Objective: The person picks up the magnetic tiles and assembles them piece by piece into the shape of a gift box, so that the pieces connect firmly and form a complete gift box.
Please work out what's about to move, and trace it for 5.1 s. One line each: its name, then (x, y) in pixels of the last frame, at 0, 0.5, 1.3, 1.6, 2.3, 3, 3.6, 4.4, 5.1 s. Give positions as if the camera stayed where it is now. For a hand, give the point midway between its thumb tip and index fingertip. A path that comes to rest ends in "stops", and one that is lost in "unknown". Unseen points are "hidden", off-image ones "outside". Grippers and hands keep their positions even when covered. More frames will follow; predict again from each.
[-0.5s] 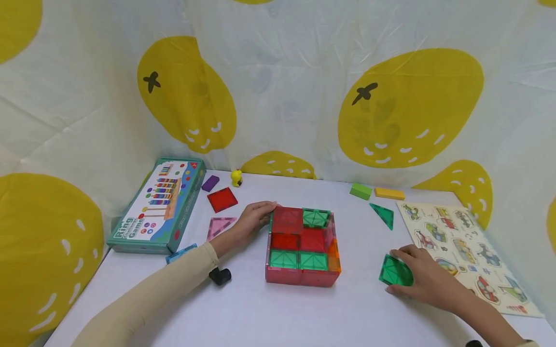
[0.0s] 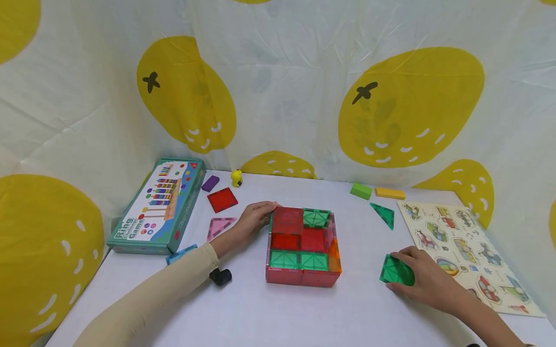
green square magnetic tile: (398, 271) (385, 257) (335, 227) (324, 225) (317, 223) stops
blue square magnetic tile: (182, 254) (182, 254) (182, 254) (182, 254) (182, 254) (182, 254) (182, 254) (194, 261) (195, 262)
left hand: (283, 207) (283, 207) (283, 207) (283, 207) (283, 207) (279, 206) (244, 222) (206, 264) (206, 264)
right hand: (394, 274) (380, 258) (332, 229) (323, 227) (315, 225) (311, 226) (313, 224) (316, 223) (321, 219)

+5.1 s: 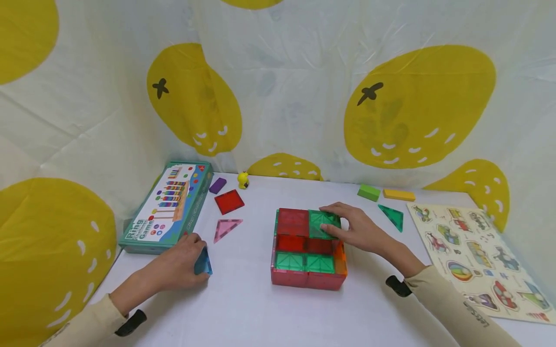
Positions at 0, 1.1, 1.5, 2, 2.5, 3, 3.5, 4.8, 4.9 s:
blue square magnetic tile: (201, 262) (251, 251) (269, 253) (289, 253) (295, 257) (293, 254) stops
left hand: (212, 265) (266, 254) (286, 254) (304, 256) (311, 260) (309, 257) (282, 246) (273, 238) (266, 232)

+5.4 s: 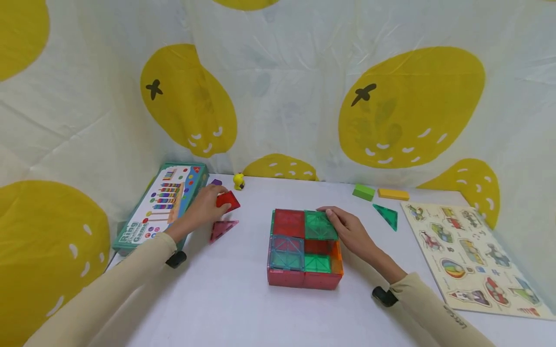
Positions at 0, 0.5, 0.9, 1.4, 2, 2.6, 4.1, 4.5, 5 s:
red square magnetic tile: (227, 201) (229, 202) (232, 206) (250, 205) (284, 224) (322, 254) stops
left hand: (233, 199) (233, 204) (237, 210) (257, 207) (294, 227) (331, 257) (304, 225) (286, 224) (263, 222)

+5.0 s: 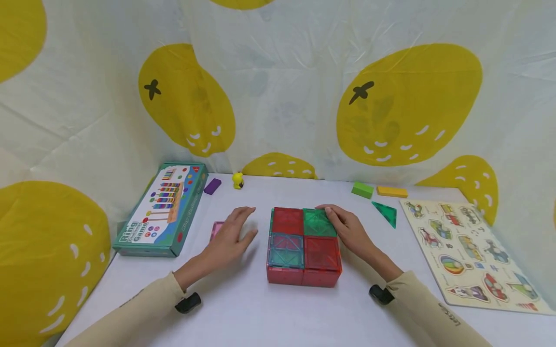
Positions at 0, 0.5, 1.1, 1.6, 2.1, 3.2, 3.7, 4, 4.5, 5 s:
pink triangular magnetic tile: (217, 227) (224, 228) (224, 227) (224, 230) (232, 228) (292, 223) stops
left hand: (262, 220) (224, 223) (228, 228) (226, 226) (235, 228) (295, 224) (299, 228) (299, 228) (294, 228) (291, 228)
right hand: (327, 210) (327, 211) (328, 211) (327, 211) (327, 211) (327, 211) (328, 211) (327, 211) (332, 209) (386, 204)

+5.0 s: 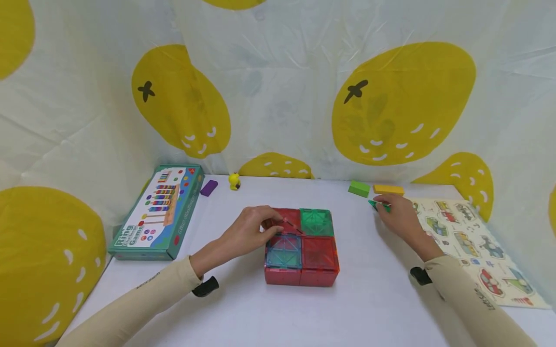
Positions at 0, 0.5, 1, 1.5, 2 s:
green triangular magnetic tile: (381, 206) (383, 208) (384, 209) (368, 215) (332, 221)
right hand: (382, 203) (390, 209) (390, 210) (374, 212) (337, 223)

